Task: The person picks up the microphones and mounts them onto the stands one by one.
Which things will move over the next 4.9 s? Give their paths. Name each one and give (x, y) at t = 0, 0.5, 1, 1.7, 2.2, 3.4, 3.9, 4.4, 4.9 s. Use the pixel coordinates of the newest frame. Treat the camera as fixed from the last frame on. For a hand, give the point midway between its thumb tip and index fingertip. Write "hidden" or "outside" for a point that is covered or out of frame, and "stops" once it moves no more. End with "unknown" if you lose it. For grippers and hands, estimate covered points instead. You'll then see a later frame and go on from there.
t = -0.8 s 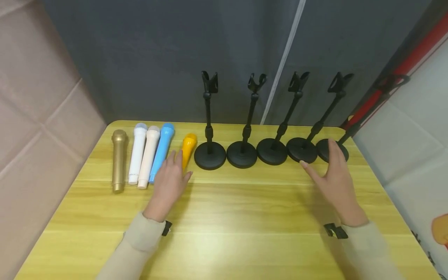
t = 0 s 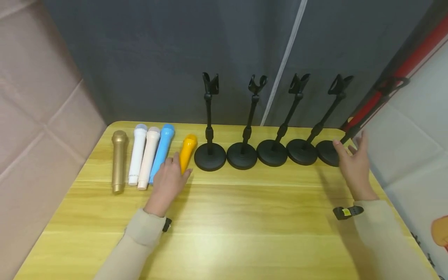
orange microphone: (185, 159) (185, 159) (185, 159) (183, 162) (185, 164) (200, 150) (219, 143) (233, 136) (246, 131)
black microphone stand with ring clip: (359, 124) (359, 124) (359, 124) (361, 125) (364, 126) (367, 142) (358, 147) (334, 149) (307, 147)
left hand: (182, 161) (182, 162) (182, 161) (181, 165) (181, 165) (193, 156) (205, 154) (221, 144) (239, 139)
right hand: (355, 134) (367, 128) (364, 125) (351, 123) (352, 129) (350, 150) (337, 157) (312, 164) (289, 164)

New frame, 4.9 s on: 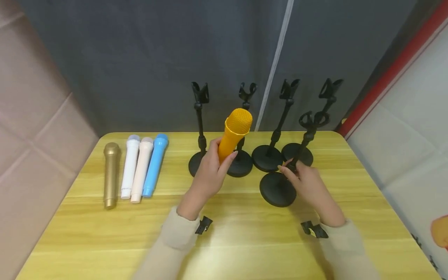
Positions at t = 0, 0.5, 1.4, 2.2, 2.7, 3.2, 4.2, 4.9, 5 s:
orange microphone: (227, 145) (224, 140) (217, 125) (222, 117) (224, 119) (222, 123) (229, 138) (229, 128) (229, 128)
black microphone stand with ring clip: (299, 153) (271, 154) (236, 161) (225, 173) stops
left hand: (231, 147) (228, 142) (222, 130) (236, 126) (237, 126) (236, 130) (243, 137) stops
right hand: (283, 170) (257, 173) (227, 183) (218, 190) stops

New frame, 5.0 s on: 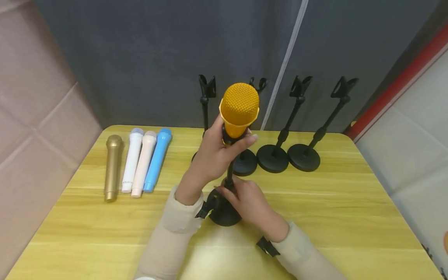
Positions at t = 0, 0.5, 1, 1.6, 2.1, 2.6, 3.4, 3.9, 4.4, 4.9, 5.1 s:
orange microphone: (237, 124) (235, 124) (235, 124) (234, 126) (239, 124) (240, 122) (240, 120) (241, 119) (241, 119) (241, 119) (238, 137)
left hand: (250, 131) (245, 133) (230, 164) (236, 191) (238, 190) (238, 191) (238, 183) stops
right hand: (221, 191) (219, 193) (223, 200) (222, 207) (224, 206) stops

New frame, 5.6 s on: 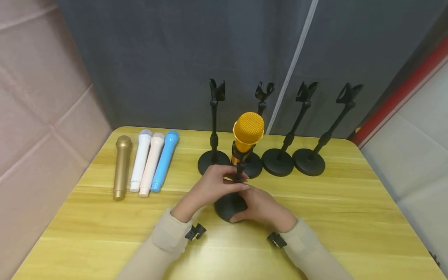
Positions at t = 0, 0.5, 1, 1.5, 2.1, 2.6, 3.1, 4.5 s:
left hand: (247, 184) (246, 184) (248, 184) (243, 181) (245, 181) (243, 182) (243, 185) (228, 206)

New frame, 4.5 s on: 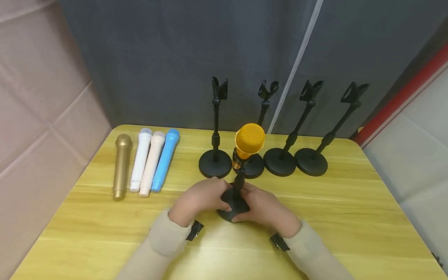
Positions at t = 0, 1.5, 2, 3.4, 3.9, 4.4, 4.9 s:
orange microphone: (246, 149) (250, 148) (261, 153) (302, 154) (313, 158) (324, 167) (333, 170)
black microphone stand with ring clip: (239, 181) (241, 182) (251, 186) (285, 188) (294, 191) (302, 200) (309, 203)
left hand: (230, 207) (232, 207) (239, 210) (269, 216) (278, 220) (283, 222) (288, 224)
right hand: (233, 208) (235, 208) (243, 212) (273, 215) (280, 218) (282, 221) (290, 225)

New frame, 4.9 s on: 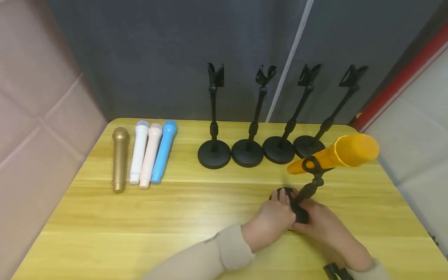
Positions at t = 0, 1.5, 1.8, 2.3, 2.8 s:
orange microphone: (332, 156) (352, 149) (358, 142) (360, 131) (369, 125)
black microphone stand with ring clip: (309, 190) (327, 182) (333, 175) (336, 165) (344, 158)
left hand: (288, 211) (311, 214) (314, 206) (315, 192) (325, 191)
right hand: (290, 212) (308, 211) (313, 203) (317, 191) (325, 185)

